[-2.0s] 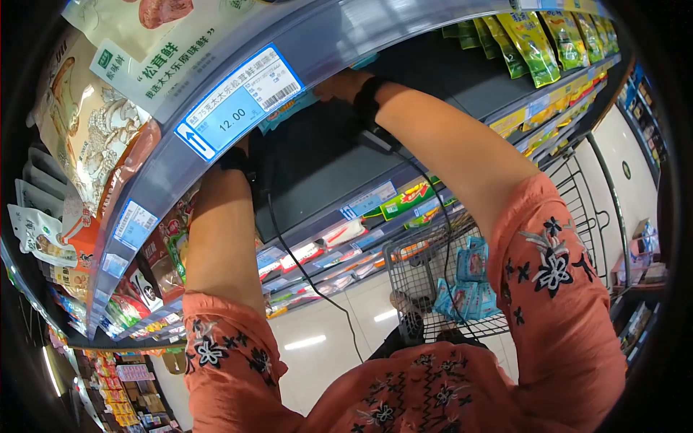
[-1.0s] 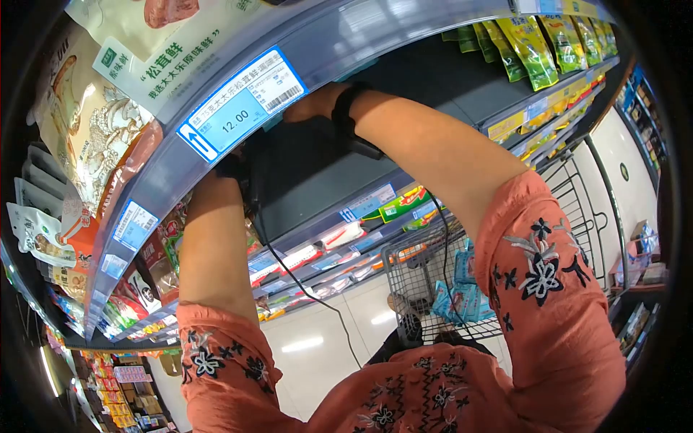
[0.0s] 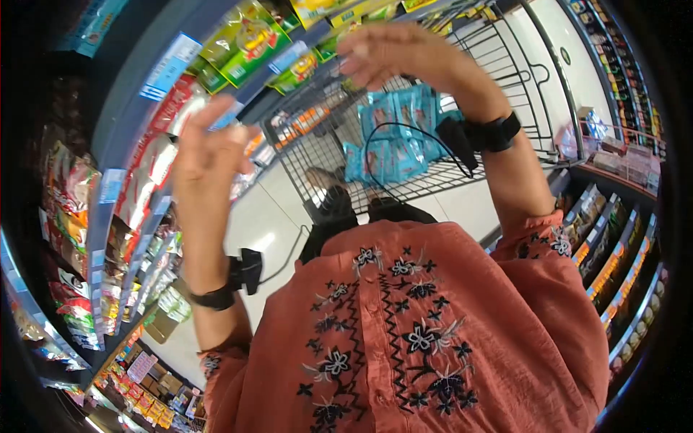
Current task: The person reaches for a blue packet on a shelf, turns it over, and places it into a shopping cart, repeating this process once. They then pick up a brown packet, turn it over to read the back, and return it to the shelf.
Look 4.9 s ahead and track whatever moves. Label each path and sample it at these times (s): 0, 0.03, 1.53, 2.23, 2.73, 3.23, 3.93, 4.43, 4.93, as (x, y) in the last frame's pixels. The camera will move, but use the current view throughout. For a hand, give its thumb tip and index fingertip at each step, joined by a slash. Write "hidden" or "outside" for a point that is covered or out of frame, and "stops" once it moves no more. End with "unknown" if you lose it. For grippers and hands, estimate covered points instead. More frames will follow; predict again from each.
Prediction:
light blue seasoning packet: (369, 162) (369, 162) (368, 161) (330, 151) (292, 144) (299, 160) (314, 162) (306, 141) (333, 123)
left hand: (241, 129)/(228, 104) (259, 142)/(248, 119) (296, 215)/(297, 210) (328, 175)/(309, 132) (276, 191)/(293, 182) (278, 205)/(295, 182) (289, 194)/(303, 174) (308, 196)/(299, 159) (246, 164)/(242, 139)
right hand: (361, 51)/(346, 58) (370, 71)/(359, 75) (371, 158)/(369, 162) (354, 175)/(324, 157) (337, 148)/(335, 130) (313, 170)/(313, 164) (329, 174)/(322, 162) (324, 179)/(321, 157) (367, 147)/(331, 138)

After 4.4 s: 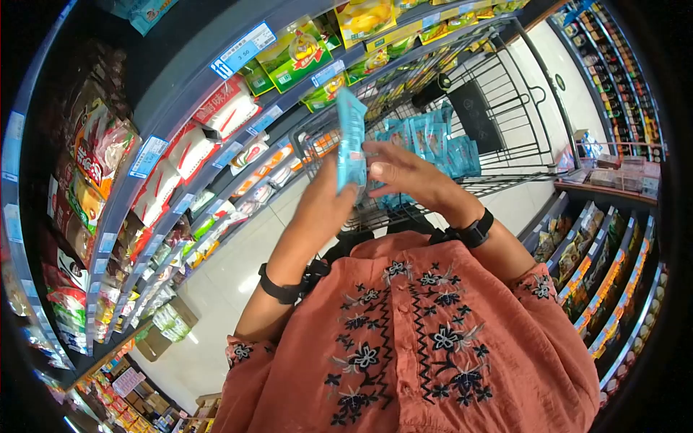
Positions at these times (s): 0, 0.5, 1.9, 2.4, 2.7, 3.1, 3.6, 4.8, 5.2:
light blue seasoning packet: (351, 141) (385, 121) outside outside outside outside stops
light blue seasoning packet: (399, 139) (399, 139) (399, 139) (399, 139) (399, 139) (399, 139) (399, 139) (397, 132) (410, 109)
left hand: (356, 185)/(347, 153) (315, 138)/(306, 123) outside outside outside outside (365, 151)/(359, 135) (349, 151)/(344, 148) (369, 136)/(347, 101)
right hand: (380, 162)/(367, 152) (418, 135)/(382, 131) outside outside outside outside (435, 104)/(425, 109) (399, 134)/(399, 139) (450, 111)/(444, 107)

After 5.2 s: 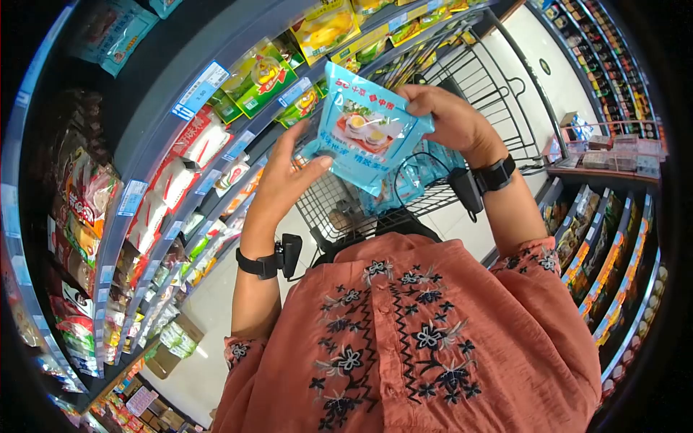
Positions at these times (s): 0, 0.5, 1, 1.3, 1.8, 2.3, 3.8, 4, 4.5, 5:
light blue seasoning packet: (367, 128) (320, 134) (274, 125) (267, 121) (249, 120) (236, 123) (292, 107) (277, 124) (249, 126) (250, 125)
left hand: (328, 161)/(307, 125) (289, 171)/(293, 155) (247, 172)/(249, 154) (235, 173)/(239, 151) (224, 175)/(221, 153) (221, 180)/(215, 164) (235, 192)/(206, 163) (233, 188)/(215, 157) (212, 179)/(213, 163) (209, 170)/(204, 152)
right hand: (409, 125)/(402, 122) (386, 43)/(333, 68) (313, 161)/(301, 138) (310, 149)/(295, 128) (296, 154)/(282, 127) (282, 159)/(268, 131) (343, 79)/(280, 83) (318, 90)/(263, 99) (276, 140)/(252, 129) (277, 161)/(258, 139)

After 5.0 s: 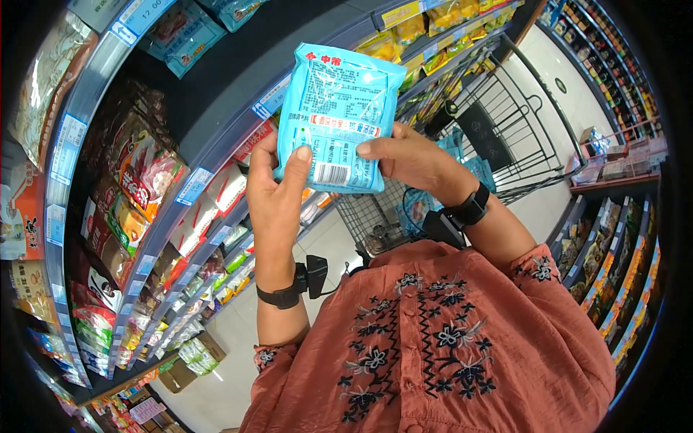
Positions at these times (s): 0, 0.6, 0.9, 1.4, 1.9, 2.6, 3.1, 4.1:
light blue seasoning packet: (338, 117) (353, 111) (353, 79) (234, 54) (213, 52) (204, 57) (194, 48) (183, 44)
left hand: (305, 146)/(292, 138) (314, 135)/(287, 118) (348, 146)/(315, 113) (248, 94)/(233, 76) (191, 56)/(184, 53) (176, 56)/(167, 53) (212, 53)/(210, 55) (374, 197)/(368, 193)
right hand: (360, 146)/(339, 133) (363, 135)/(340, 127) (355, 125)/(336, 97) (275, 85)/(267, 60) (216, 35)/(223, 26) (203, 32)/(199, 28) (219, 44)/(219, 42) (433, 194)/(435, 201)

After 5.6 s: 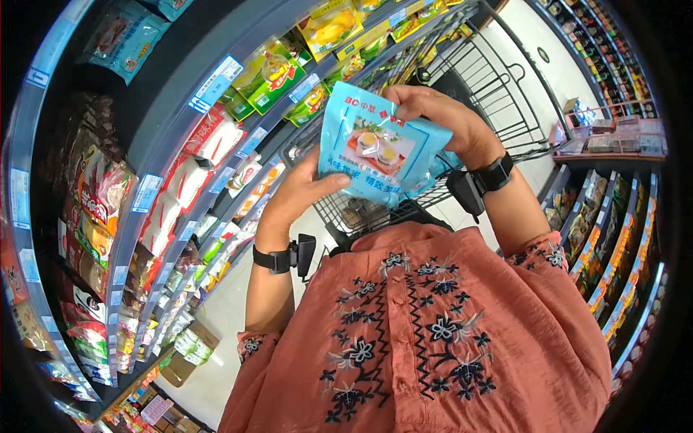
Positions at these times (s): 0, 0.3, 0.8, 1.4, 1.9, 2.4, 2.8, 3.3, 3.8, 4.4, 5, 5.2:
light blue seasoning packet: (378, 146) (362, 163) (320, 155) (316, 154) (326, 158) (336, 143) (323, 142) (313, 146) (324, 138) (386, 96) outside outside
left hand: (349, 178)/(338, 144) (339, 190)/(341, 176) (312, 175)/(312, 169) (312, 180)/(305, 166) (318, 179)/(309, 160) (314, 175)/(300, 156) (269, 161)/(317, 141) (252, 163)/(305, 126) (260, 152)/(319, 115) (334, 124)/(314, 99) outside/(222, 2) outside
right hand: (395, 113)/(395, 120) (385, 106)/(367, 104) (353, 166)/(341, 161) (352, 170)/(343, 162) (356, 166)/(347, 163) (357, 165)/(345, 151) (325, 229)/(317, 205) (381, 162)/(376, 157) (388, 157)/(387, 126) (409, 123)/(376, 99) outside outside

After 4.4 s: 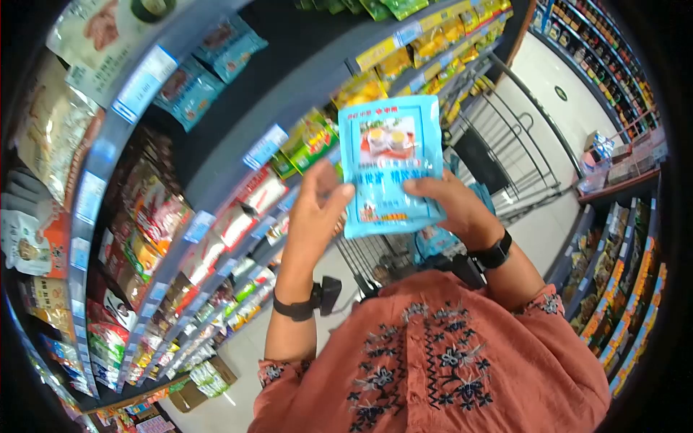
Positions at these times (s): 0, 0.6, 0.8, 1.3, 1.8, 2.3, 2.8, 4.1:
light blue seasoning packet: (392, 165) (279, 62) (253, 49) (236, 58) (244, 54) (246, 47) (236, 57) (236, 57)
left hand: (353, 187)/(341, 166) (274, 81)/(270, 80) (238, 53)/(232, 56) (224, 53)/(218, 58) (228, 58)/(223, 62) (251, 64)/(239, 55) (294, 70)/(287, 61) (366, 237)/(366, 237)
right hand: (407, 185)/(387, 167) (326, 65)/(316, 63) (306, 48)/(303, 37) (298, 60)/(294, 51) (275, 68)/(263, 59) (268, 65)/(255, 62) (354, 50)/(342, 58) (411, 209)/(412, 209)

